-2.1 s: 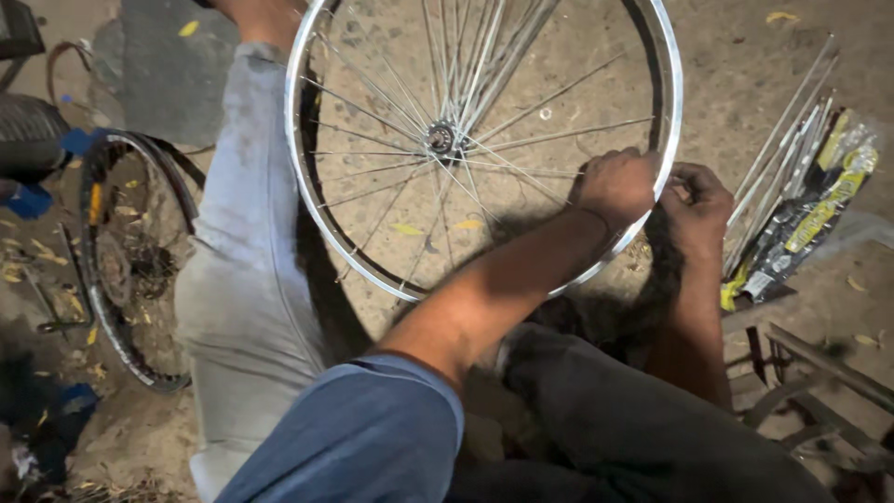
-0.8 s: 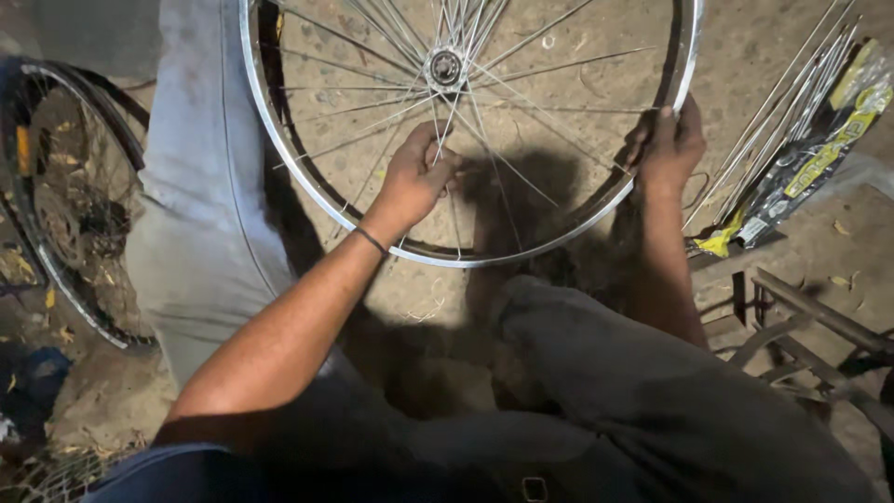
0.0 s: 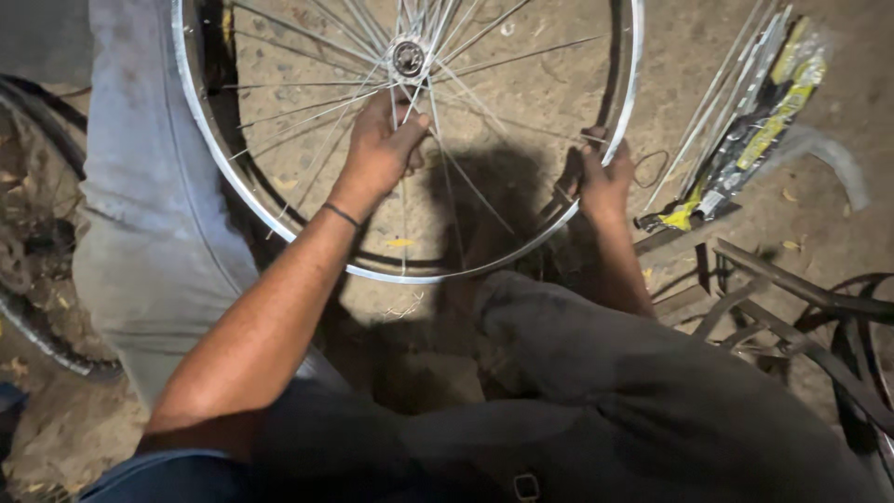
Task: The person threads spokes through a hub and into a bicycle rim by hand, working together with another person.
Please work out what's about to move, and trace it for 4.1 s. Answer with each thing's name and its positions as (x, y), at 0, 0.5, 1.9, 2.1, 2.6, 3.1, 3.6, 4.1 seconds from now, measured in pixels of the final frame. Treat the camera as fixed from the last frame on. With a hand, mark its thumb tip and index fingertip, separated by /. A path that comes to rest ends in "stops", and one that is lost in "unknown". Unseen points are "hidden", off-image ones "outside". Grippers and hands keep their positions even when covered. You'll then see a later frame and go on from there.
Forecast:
partly laced silver bicycle wheel: (408, 56) (422, 53) (444, 63) (445, 66) (441, 61) (446, 59) (446, 56) (444, 64)
left hand: (427, 118)/(418, 91) (439, 120)/(431, 96) (455, 93)/(435, 116) (457, 95)/(438, 116) (457, 90)/(435, 116) (457, 92)/(425, 115) (459, 92)/(424, 119) (467, 93)/(426, 120)

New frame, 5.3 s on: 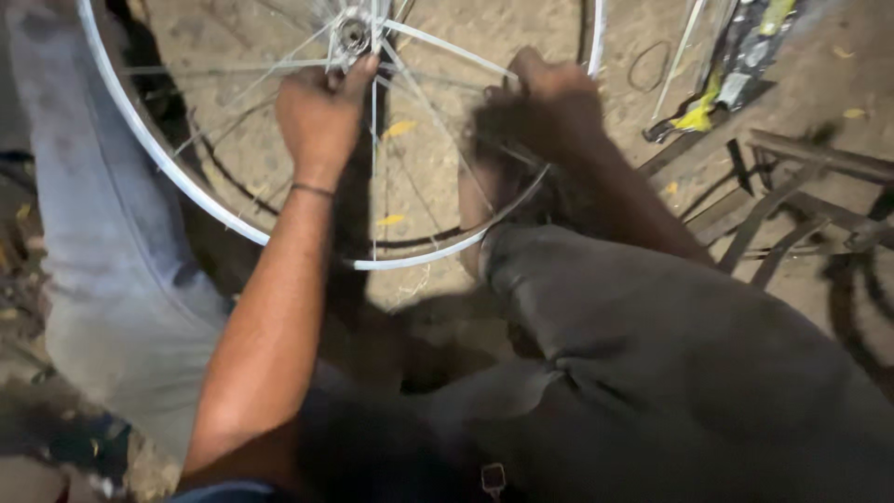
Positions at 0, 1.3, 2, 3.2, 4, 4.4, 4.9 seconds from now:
left hand: (374, 62)/(342, 95) (554, 92)/(553, 83) (556, 95)/(547, 83) (551, 101)/(558, 101) stops
right hand: (496, 92)/(525, 83) (586, 107)/(592, 106) (588, 105)/(597, 89) (580, 118)/(581, 114) (580, 114)/(581, 112) (578, 110)/(579, 111) (584, 106)/(581, 102)

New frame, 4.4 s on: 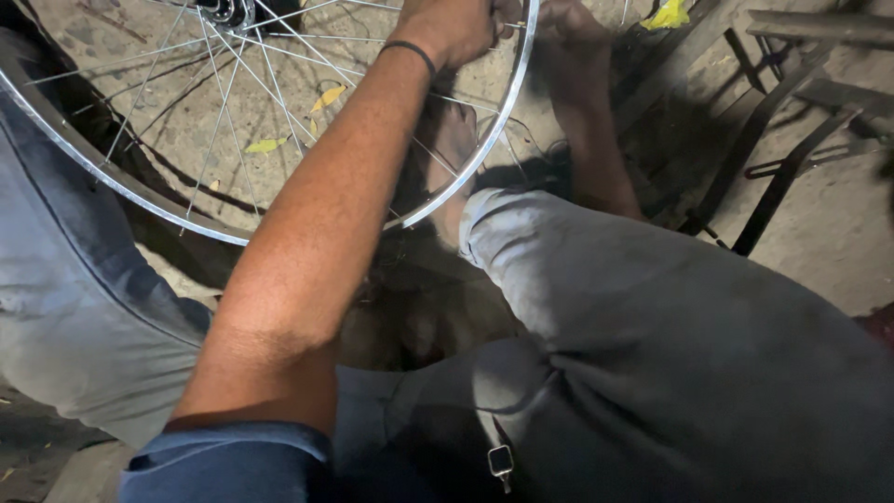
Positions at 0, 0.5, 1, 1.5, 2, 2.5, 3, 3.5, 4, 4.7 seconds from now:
partly laced silver bicycle wheel: (240, 11) (240, 15) (240, 16) (239, 17) (239, 15) (237, 13) (234, 8) (242, 3) (242, 2) (216, 2)
left hand: (497, 30)/(504, 20) (499, 29)/(500, 24) (501, 29)/(492, 23) (501, 32)/(503, 23) (500, 34)/(497, 24) (503, 34)/(494, 28) (497, 27)/(493, 26) (493, 16)/(489, 12) (494, 20)/(495, 19) (481, 4)/outside
right hand: (531, 29)/(533, 29) (534, 23)/(531, 17) (529, 31)/(529, 24) (529, 32)/(531, 25) (528, 36)/(529, 33) (519, 42)/(525, 38) (504, 50)/(513, 39) (506, 39)/(517, 32) (507, 43)/(517, 29) (510, 37)/(513, 20)

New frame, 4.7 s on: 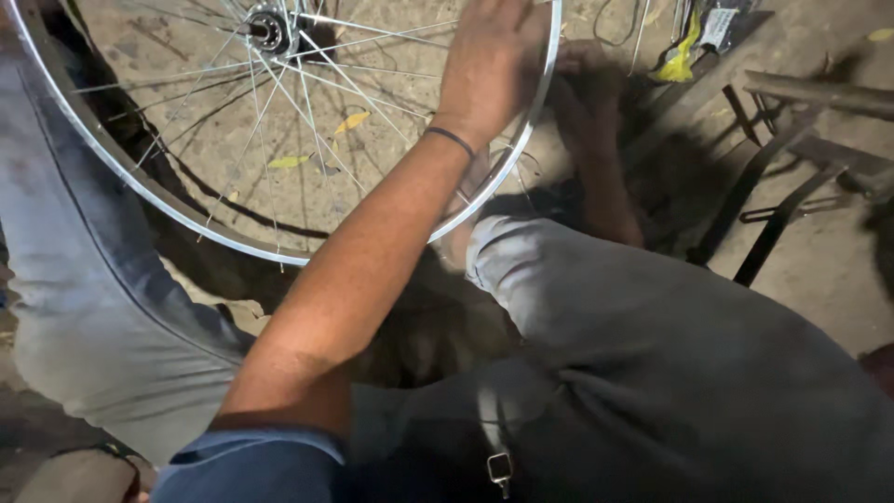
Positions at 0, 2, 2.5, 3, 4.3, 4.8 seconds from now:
right hand: (543, 78)/(547, 63) (566, 48)/(572, 41) (581, 32)/(584, 38) (569, 42)/(584, 37) unknown

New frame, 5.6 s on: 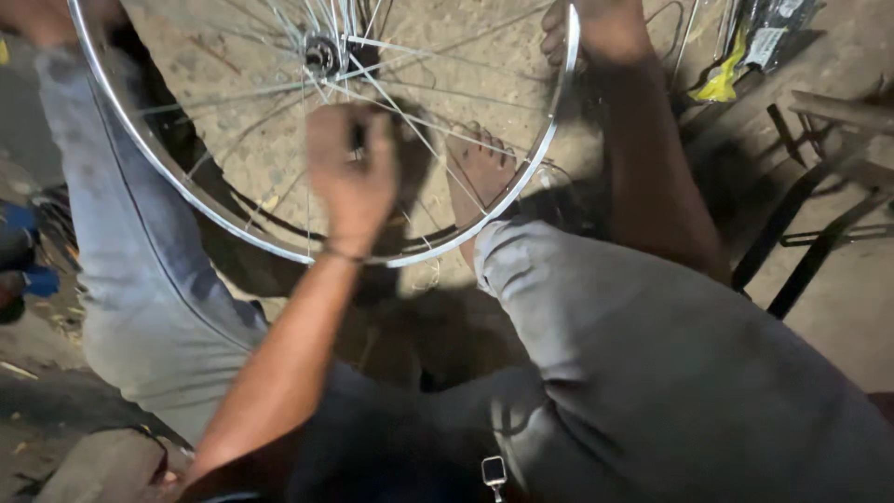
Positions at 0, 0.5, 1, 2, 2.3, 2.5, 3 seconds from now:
partly laced silver bicycle wheel: (324, 50) (330, 60) (318, 70) (319, 92) (330, 122) (326, 126) (335, 99)
left hand: (381, 121)/(368, 122) (357, 186)/(337, 182) (413, 265)/(418, 239) (396, 180)/(382, 155) (376, 153)/(373, 158) (367, 162)/(366, 166) (350, 189)/(338, 179)
right hand: outside/(560, 10) outside/(572, 1) outside/(568, 7) (565, 13)/(566, 37) (562, 28)/(565, 50) (564, 26)/(566, 48) (564, 13)/(567, 37)

